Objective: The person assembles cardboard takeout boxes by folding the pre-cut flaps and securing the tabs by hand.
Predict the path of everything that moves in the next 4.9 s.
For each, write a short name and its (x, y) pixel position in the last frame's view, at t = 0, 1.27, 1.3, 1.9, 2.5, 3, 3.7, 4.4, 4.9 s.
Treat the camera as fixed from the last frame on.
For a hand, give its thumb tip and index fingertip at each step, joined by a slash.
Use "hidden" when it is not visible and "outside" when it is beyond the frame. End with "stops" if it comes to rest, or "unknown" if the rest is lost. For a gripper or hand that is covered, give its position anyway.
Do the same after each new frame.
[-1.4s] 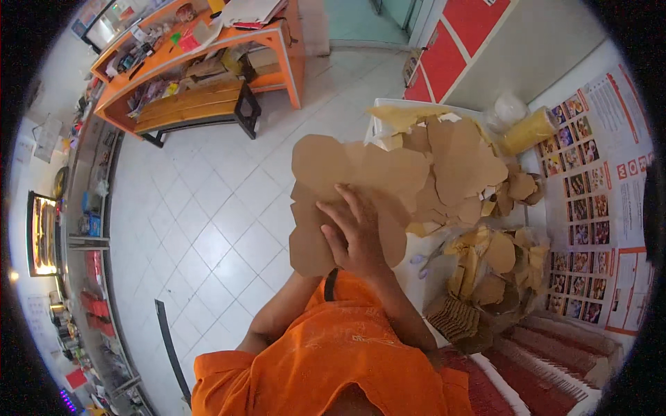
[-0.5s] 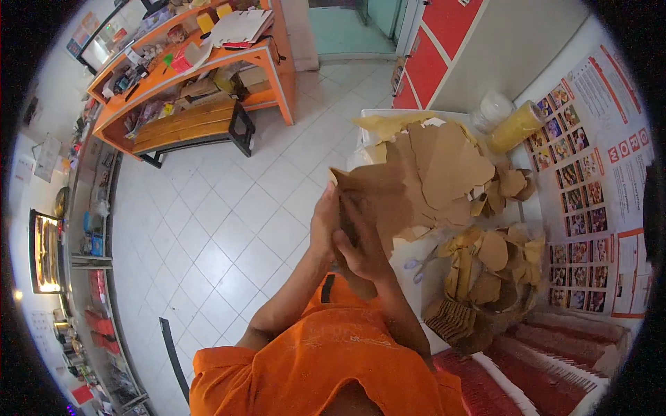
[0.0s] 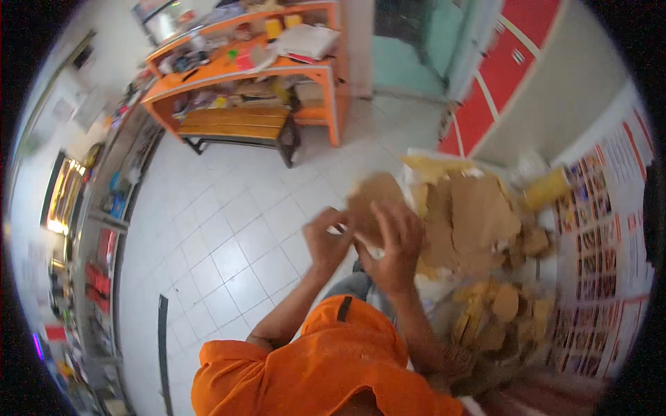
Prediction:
brown cardboard takeout box blank: (375, 210) (388, 291) (389, 291) (394, 294) (389, 287) (380, 298) (385, 261) (371, 265) (377, 249)
left hand: (353, 219)/(351, 219) (393, 274)/(403, 269) (394, 275)/(403, 270) (402, 279)/(405, 269) (391, 283)/(394, 276) (367, 303)/(376, 295) (367, 291)/(380, 276) (370, 275)/(376, 268) (369, 256)/(370, 250)
right hand: (371, 232)/(388, 203) (420, 289)/(415, 278) (419, 291)/(414, 281) (423, 297)/(427, 284) (423, 291)/(422, 283) (406, 288)/(403, 281) (387, 289)/(389, 280) (385, 291)/(386, 285) (385, 275)/(393, 275)

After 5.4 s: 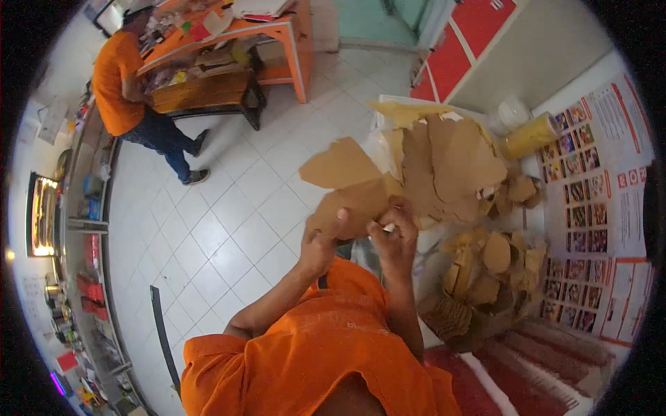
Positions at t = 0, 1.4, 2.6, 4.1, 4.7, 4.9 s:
brown cardboard takeout box blank: (352, 198) (356, 214) (367, 224) (353, 245) stops
left hand: (343, 210)/(353, 207) (335, 207)/(336, 187) (321, 190)/(351, 192) (348, 238)/(353, 232) (351, 232)/(357, 225) (350, 235)/(354, 222)
right hand: (371, 223)/(382, 233) (362, 224)/(354, 208) (342, 237)/(342, 210) (380, 233)/(376, 223) (391, 236)/(387, 228) (386, 237)/(388, 227)

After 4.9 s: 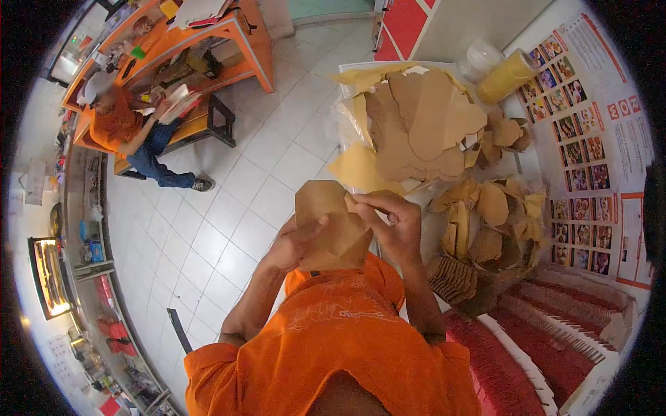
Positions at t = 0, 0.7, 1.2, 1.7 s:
brown cardboard takeout box blank: (331, 226) (341, 235) (332, 239) (345, 234)
left hand: (323, 218)/(327, 203) (323, 253)/(329, 241) (322, 255)/(325, 239) (335, 254)/(331, 243)
right hand: (359, 212)/(360, 201) (364, 219)/(353, 210) (329, 256)/(336, 225) (344, 247)/(350, 238)

